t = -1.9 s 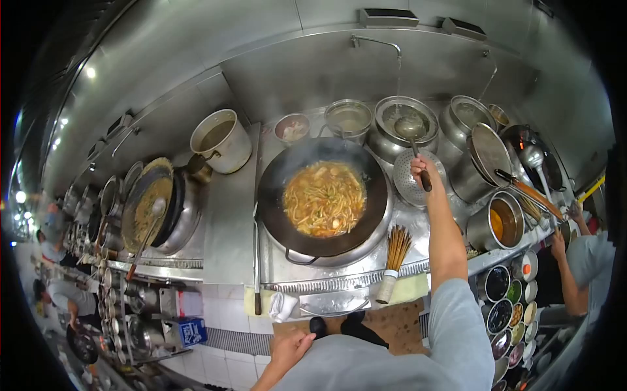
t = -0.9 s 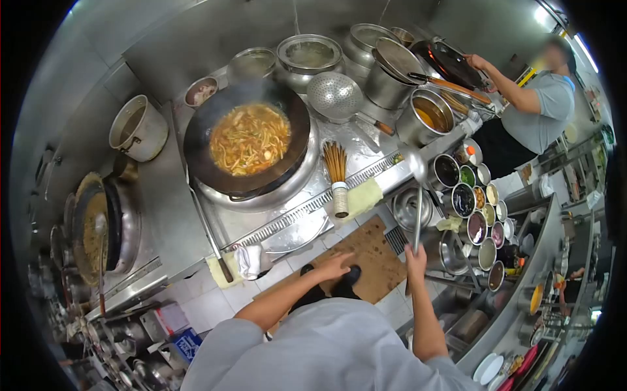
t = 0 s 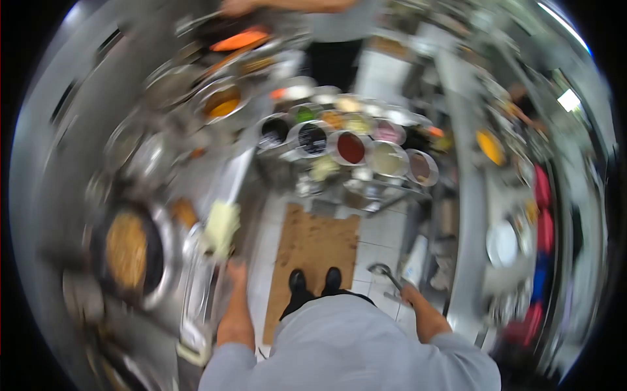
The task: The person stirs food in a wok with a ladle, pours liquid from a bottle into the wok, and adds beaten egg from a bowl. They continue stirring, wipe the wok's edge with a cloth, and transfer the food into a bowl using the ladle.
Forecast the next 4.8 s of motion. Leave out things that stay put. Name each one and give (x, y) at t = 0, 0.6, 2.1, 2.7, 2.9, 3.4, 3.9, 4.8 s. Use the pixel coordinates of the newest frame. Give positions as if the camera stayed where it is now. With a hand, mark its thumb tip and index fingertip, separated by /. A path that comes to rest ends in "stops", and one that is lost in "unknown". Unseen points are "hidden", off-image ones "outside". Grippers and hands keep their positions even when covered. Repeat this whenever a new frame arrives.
steel ladle with wooden handle: (391, 278) (385, 276) (512, 171) (514, 167) (514, 167) (521, 167) (517, 164) (531, 164)
left hand: (246, 259)/(230, 255) (250, 247)/(237, 237) (344, 284)/(336, 277) (350, 275)/(343, 269) (351, 272)/(344, 266) (344, 276)/(338, 271) (340, 278)/(334, 272) (326, 292)/(321, 289)
right hand: (400, 295)/(402, 296) (390, 313)/(396, 312) (506, 193)/(512, 188) (512, 184)/(511, 185) (514, 179)/(512, 181) (525, 177)/(522, 178) (521, 176)/(517, 176) (536, 178)/(529, 171)

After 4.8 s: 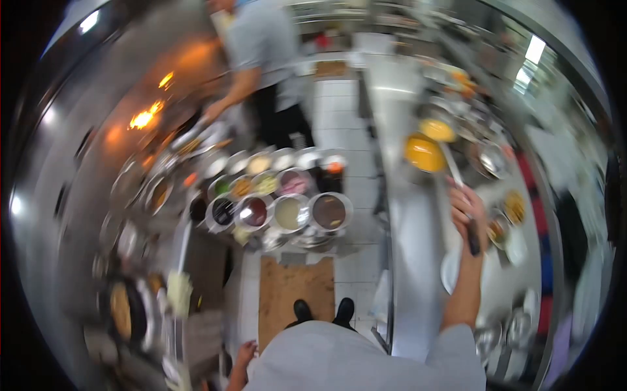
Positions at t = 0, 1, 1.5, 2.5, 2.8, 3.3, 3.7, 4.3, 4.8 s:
steel ladle with wooden handle: (451, 164) (94, 292) (110, 328) (100, 309) (112, 323) (109, 297) (99, 310) (104, 311) (106, 325)
left hand: (256, 342)/(256, 338) outside outside outside outside outside outside outside outside
right hand: (465, 184)/(449, 177) (110, 304)/(106, 306) (119, 328)/(118, 330) (107, 308)/(106, 312) (120, 324)/(120, 326) (119, 305)/(119, 304) (108, 313)/(107, 314) (111, 319)/(113, 318) (118, 331)/(117, 326)

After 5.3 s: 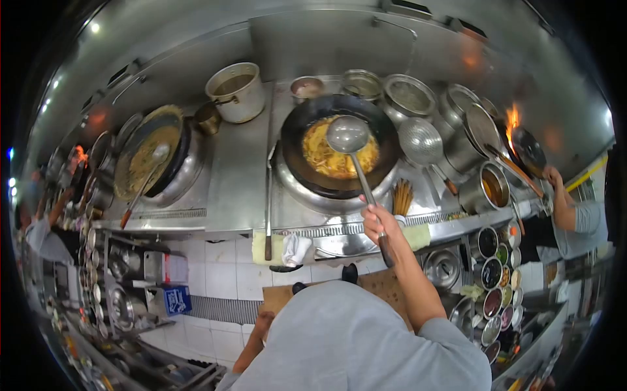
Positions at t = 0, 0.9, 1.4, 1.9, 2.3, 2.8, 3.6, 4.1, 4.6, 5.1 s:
steel ladle with wooden handle: (361, 176) (448, 148) (426, 84) (422, 77) (415, 73) (420, 79) (434, 137) (430, 192) (431, 198) (431, 198)
right hand: (371, 204)/(363, 194) (450, 165)/(450, 164) (429, 88)/(431, 92) (423, 77)/(426, 80) (426, 98)/(427, 85) (428, 93)/(427, 93) (443, 145)/(445, 150) (433, 226)/(440, 211) (379, 335)/(376, 329) (381, 343)/(385, 338)

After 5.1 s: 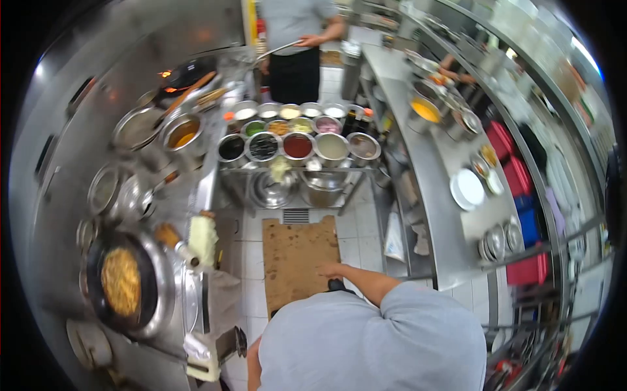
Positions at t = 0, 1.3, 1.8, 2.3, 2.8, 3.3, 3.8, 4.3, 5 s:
folded white cloth: (197, 347) (197, 347) (197, 347) (197, 347) (197, 347) (197, 347) (197, 347) (194, 340) (231, 323)
left hand: (266, 331)/(266, 325) (262, 345)/(265, 349) (249, 357)/(248, 355) (203, 333)/(206, 323) (197, 319)/(199, 314) (203, 323)/(205, 319) (206, 357)/(201, 360) (194, 341)/(178, 347) (227, 323)/(222, 315)
right hand: (318, 272)/(314, 266) (336, 262)/(332, 255) (290, 255)/(295, 254) (238, 257)/(236, 246) (214, 252)/(218, 255) (216, 254)/(219, 256) (244, 270)/(242, 264) (292, 263)/(292, 263) (301, 257)/(298, 255)

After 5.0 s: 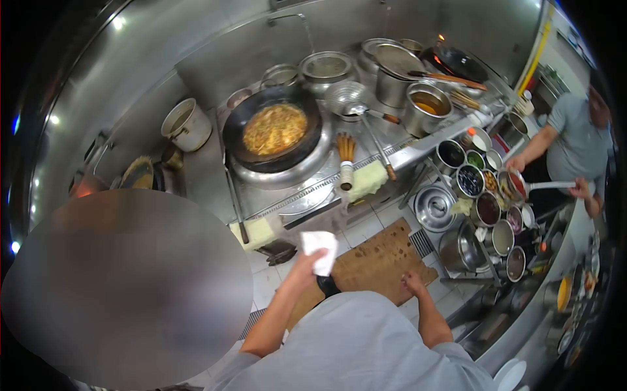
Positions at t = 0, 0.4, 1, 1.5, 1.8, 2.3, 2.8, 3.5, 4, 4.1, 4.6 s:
steel ladle with wooden handle: (373, 139) (373, 139) (373, 139) (373, 139) (373, 139) (373, 139) (373, 139) (373, 139) (373, 139) (372, 137) (371, 105)
folded white cloth: (319, 250) (389, 288) (357, 290) (334, 290) (330, 286) (324, 280) (305, 306) (282, 306) (267, 307) (267, 313) (271, 316)
left hand: (323, 249)/(325, 240) (393, 298)/(395, 277) (332, 303)/(331, 293) (349, 301)/(351, 290) (344, 302)/(347, 293) (334, 292)/(336, 283) (312, 314)/(309, 302) (288, 308)/(285, 305) (272, 308)/(272, 307) (273, 311)/(273, 311) (281, 311)/(279, 309)
right hand: (403, 274)/(403, 271) (419, 321)/(421, 316) (421, 341)/(422, 337) (502, 381)/(494, 380) (507, 381)/(500, 379) (495, 375)/(491, 370) (419, 320)/(420, 313) (403, 284)/(403, 280) (394, 177)/(403, 174) (392, 173)/(399, 172) (375, 139)/(375, 138)

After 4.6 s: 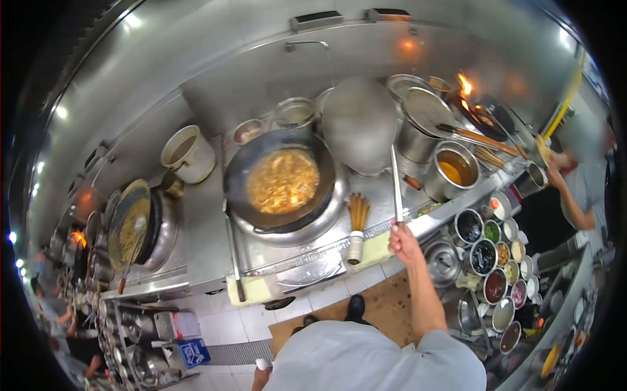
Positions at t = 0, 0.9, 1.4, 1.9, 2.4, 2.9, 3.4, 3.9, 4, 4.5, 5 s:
steel ladle with wooden handle: (396, 181) (465, 192) (426, 158) (290, 196) (303, 180) (312, 211) (308, 233) (310, 231) (311, 231) (309, 232) (301, 188)
folded white cloth: (263, 365) (258, 353) (256, 347) (260, 360) (262, 367) (256, 356) (261, 362) (233, 337) (230, 320) (235, 264) (249, 252)
left hand: (273, 364)/(271, 361) (273, 337)/(273, 335) (267, 349)/(267, 345) (265, 360)/(267, 359) (269, 367)/(270, 366) (264, 358)/(263, 356) (269, 363)/(268, 363) (225, 333)/(232, 327) (220, 320)/(231, 311) (222, 263)/(237, 249) (242, 241)/(253, 241)
right hand: (394, 225)/(394, 223) (459, 204)/(462, 206) (430, 180)/(420, 174) (296, 221)/(291, 215) (299, 210)/(302, 203) (318, 246)/(321, 239) (322, 267)/(326, 265) (326, 266)/(328, 264) (327, 265)/(329, 263) (326, 267)/(331, 264) (300, 243)/(305, 232)

